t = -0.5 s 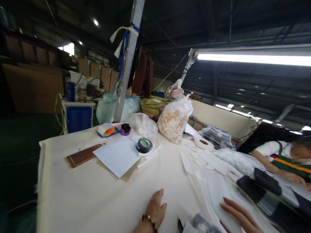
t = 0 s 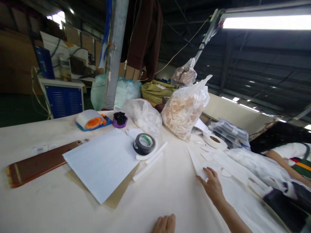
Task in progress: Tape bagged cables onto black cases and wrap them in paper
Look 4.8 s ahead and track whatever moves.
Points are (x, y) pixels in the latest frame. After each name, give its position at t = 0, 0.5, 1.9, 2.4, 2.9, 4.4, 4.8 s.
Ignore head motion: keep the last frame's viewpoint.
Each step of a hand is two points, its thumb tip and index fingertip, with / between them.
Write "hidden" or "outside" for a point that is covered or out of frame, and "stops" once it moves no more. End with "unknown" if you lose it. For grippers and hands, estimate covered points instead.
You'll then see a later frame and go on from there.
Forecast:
white foam paper strip: (198, 163) (238, 189) hidden hidden hidden hidden hidden
right hand: (201, 174)/(203, 169) (244, 199)/(231, 185) unknown

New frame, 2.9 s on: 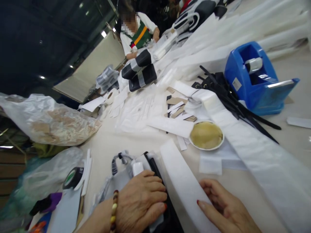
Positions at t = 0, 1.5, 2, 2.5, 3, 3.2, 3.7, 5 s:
black handbag with wrapped handles and coiled straps: (131, 201) (128, 193) (129, 197) (128, 197) (127, 199) (127, 199) (127, 200) (137, 209)
white foam paper strip: (185, 188) (161, 189) (154, 179) (152, 171) (153, 171) (153, 171) (153, 171) (158, 179)
left hand: (168, 206)/(171, 209) (162, 213)/(160, 221) (168, 223)/(166, 225) (163, 212)/(174, 203) (163, 206)/(169, 208) (164, 204)/(169, 208) (164, 204)/(168, 209) (163, 191)/(160, 193)
right hand: (198, 200)/(196, 194) (174, 212)/(173, 204) (162, 204)/(164, 200) (162, 209)/(159, 206) unknown

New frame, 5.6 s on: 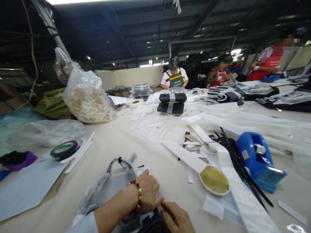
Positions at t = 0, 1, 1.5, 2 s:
black handbag with wrapped handles and coiled straps: (124, 201) outside outside (89, 225)
white foam paper strip: (185, 156) (120, 196) outside outside
left hand: (163, 199)/(156, 194) (53, 215)/(68, 193) outside outside

